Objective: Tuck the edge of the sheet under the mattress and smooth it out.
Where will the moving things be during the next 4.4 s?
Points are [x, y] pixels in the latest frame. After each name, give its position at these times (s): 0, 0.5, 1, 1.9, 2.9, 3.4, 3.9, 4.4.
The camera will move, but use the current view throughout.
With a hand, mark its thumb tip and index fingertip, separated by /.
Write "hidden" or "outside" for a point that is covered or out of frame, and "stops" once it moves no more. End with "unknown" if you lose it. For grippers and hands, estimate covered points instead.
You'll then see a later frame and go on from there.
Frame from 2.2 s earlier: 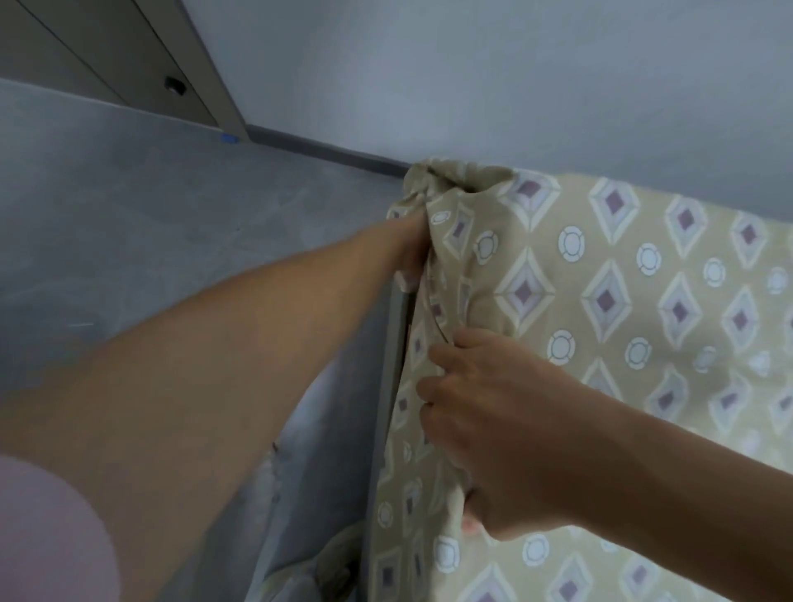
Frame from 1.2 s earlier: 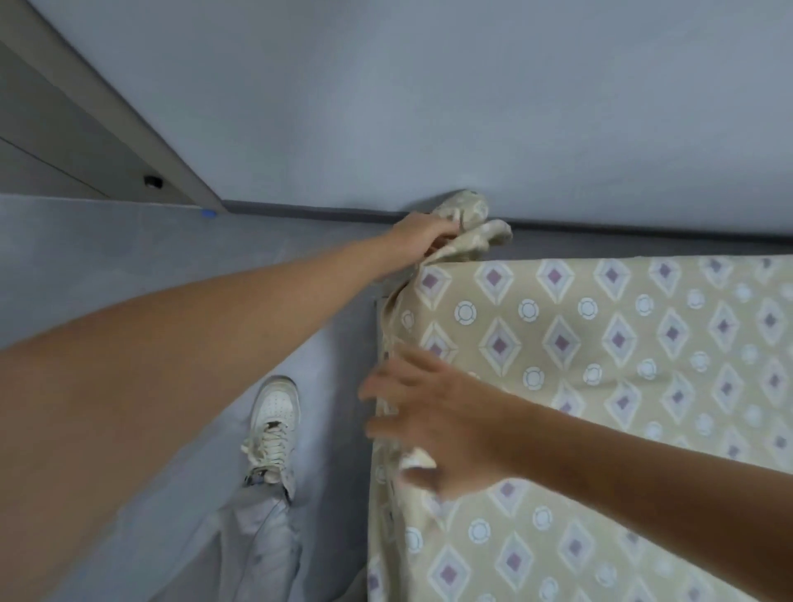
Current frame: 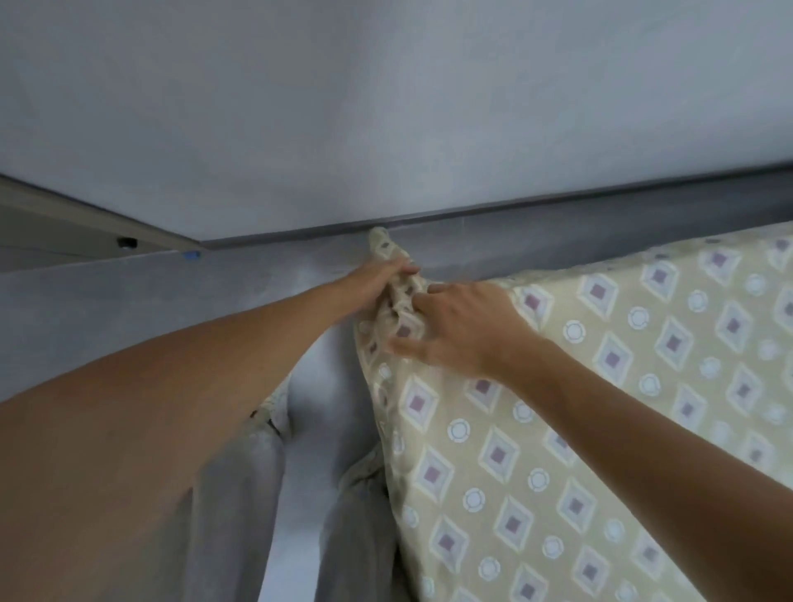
beige diamond-patterned bed sheet: [570, 422] [566, 444] [573, 448] [574, 428] [726, 372] [736, 345] outside [749, 359]
left hand: [419, 269]/[413, 283] [418, 274]/[430, 303] [399, 316]/[413, 327] [364, 292]/[385, 289] [532, 286]/[495, 302] [532, 283]/[516, 297] unknown
right hand: [385, 333]/[424, 319] [394, 344]/[451, 340] [401, 351]/[467, 353] [402, 323]/[441, 330] [601, 267]/[626, 289] [582, 251]/[622, 282] [645, 249]/[689, 290] [642, 254]/[687, 293]

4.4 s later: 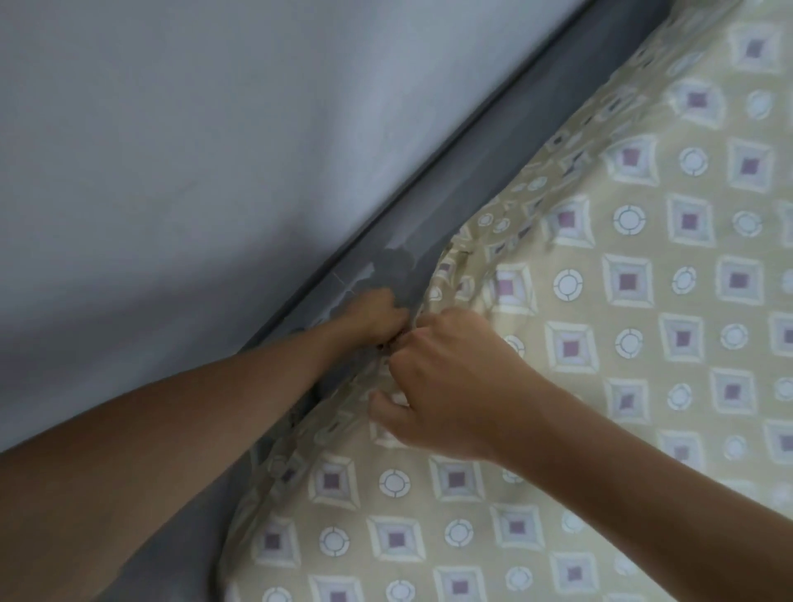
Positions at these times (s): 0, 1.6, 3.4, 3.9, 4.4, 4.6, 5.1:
beige diamond-patterned bed sheet: [589, 348] [764, 202] outside [766, 175] [755, 193] [766, 191] outside
left hand: [399, 307]/[389, 328] [533, 201]/[522, 221] unknown
right hand: [374, 376]/[438, 390] [610, 139]/[618, 144] [599, 142]/[646, 156] [627, 128]/[660, 159] [620, 137]/[660, 162] [579, 157]/[600, 190] outside

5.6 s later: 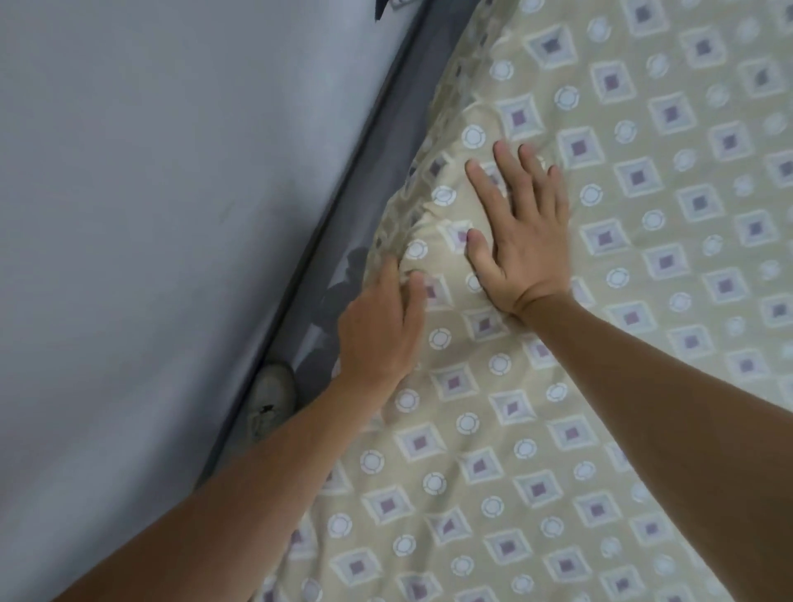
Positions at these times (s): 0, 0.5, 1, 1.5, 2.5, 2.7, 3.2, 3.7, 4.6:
beige diamond-patterned bed sheet: [582, 304] [621, 265] [633, 208] [556, 218] [540, 233] [528, 238] [526, 237] [594, 181] outside
left hand: [414, 270]/[407, 270] [420, 252]/[408, 259] [416, 255]/[408, 269] [346, 211]/[360, 236] [419, 219]/[435, 252] [416, 221]/[426, 252] [407, 262]/[415, 284] [430, 182]/[445, 204] [542, 58]/[505, 43]
right hand: [475, 222]/[483, 160] [480, 216]/[486, 155] [471, 230]/[480, 164] [403, 196]/[454, 192] [444, 173]/[473, 169] [449, 178]/[472, 164] [457, 179]/[479, 169] [461, 130]/[474, 131] outside

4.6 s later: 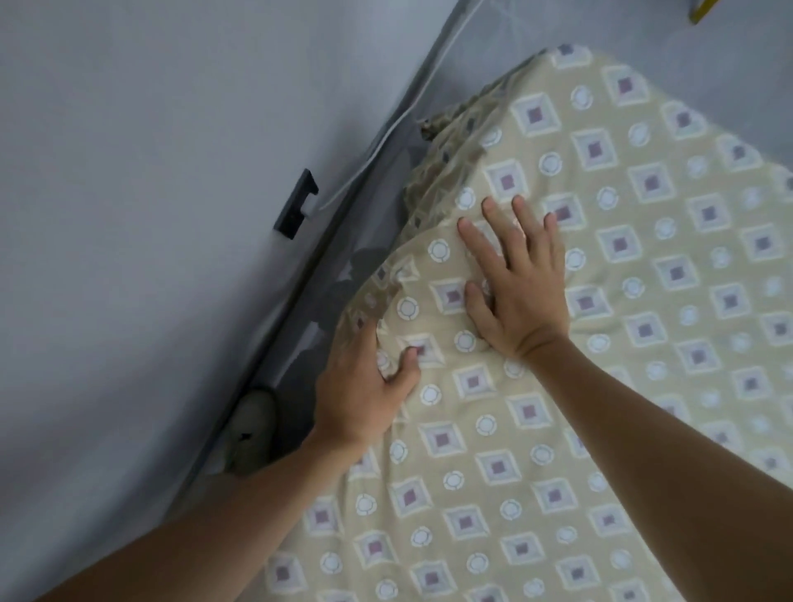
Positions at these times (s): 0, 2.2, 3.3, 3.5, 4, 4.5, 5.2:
beige diamond-patterned bed sheet: [570, 329] [516, 320] [539, 302] [569, 278] [612, 247] [640, 253] [579, 254]
left hand: [412, 349]/[388, 314] [420, 266]/[413, 286] [399, 225]/[415, 222] [483, 166]/[485, 200] [497, 189]/[462, 205] [497, 191]/[464, 200] [436, 147]/[417, 181]
right hand: [473, 275]/[474, 216] [420, 248]/[450, 248] [437, 223]/[442, 220] [548, 104]/[539, 66] [532, 114]/[543, 78] [536, 107]/[546, 74] [519, 55]/[532, 74]

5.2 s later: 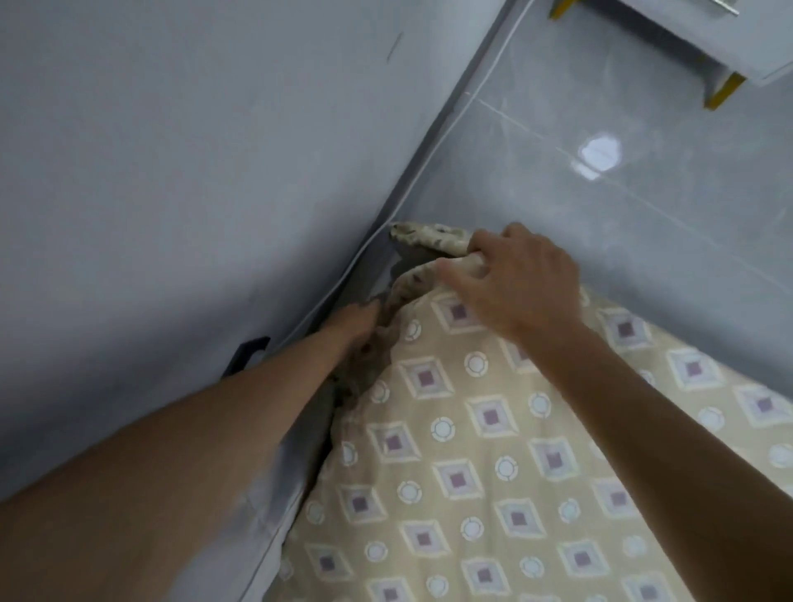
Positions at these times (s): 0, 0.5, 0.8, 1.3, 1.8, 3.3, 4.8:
beige diamond-patterned bed sheet: [520, 447] [530, 453] [511, 453] [498, 437] [521, 420] outside outside
left hand: [388, 297]/[377, 317] [417, 299]/[429, 316] [417, 313]/[430, 332] [411, 276]/[419, 306] [463, 270]/[445, 282] [705, 380]/[662, 362] outside
right hand: [441, 258]/[468, 256] [457, 265]/[500, 284] [467, 270]/[498, 288] [462, 265]/[491, 286] [455, 259]/[493, 286] outside outside

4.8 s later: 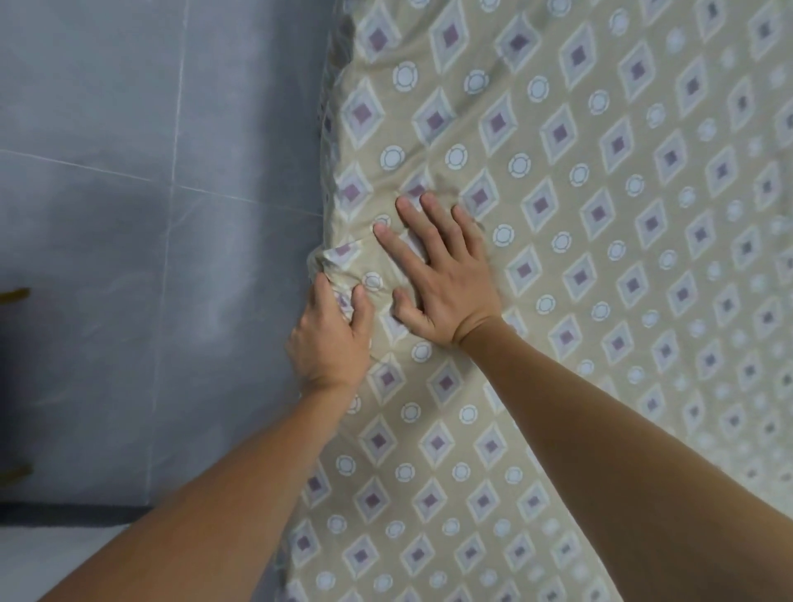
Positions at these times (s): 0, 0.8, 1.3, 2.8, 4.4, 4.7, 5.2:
beige diamond-patterned bed sheet: [545, 298] [558, 341] [529, 399] [452, 585] outside outside outside
left hand: [361, 286]/[335, 285] [349, 286]/[327, 268] [406, 398]/[440, 350] outside outside outside outside
right hand: [397, 278]/[389, 215] [401, 278]/[395, 217] [454, 441]/[487, 408] [293, 559]/[300, 554] [342, 553]/[351, 544] [355, 594]/[350, 597] [301, 545]/[314, 554]

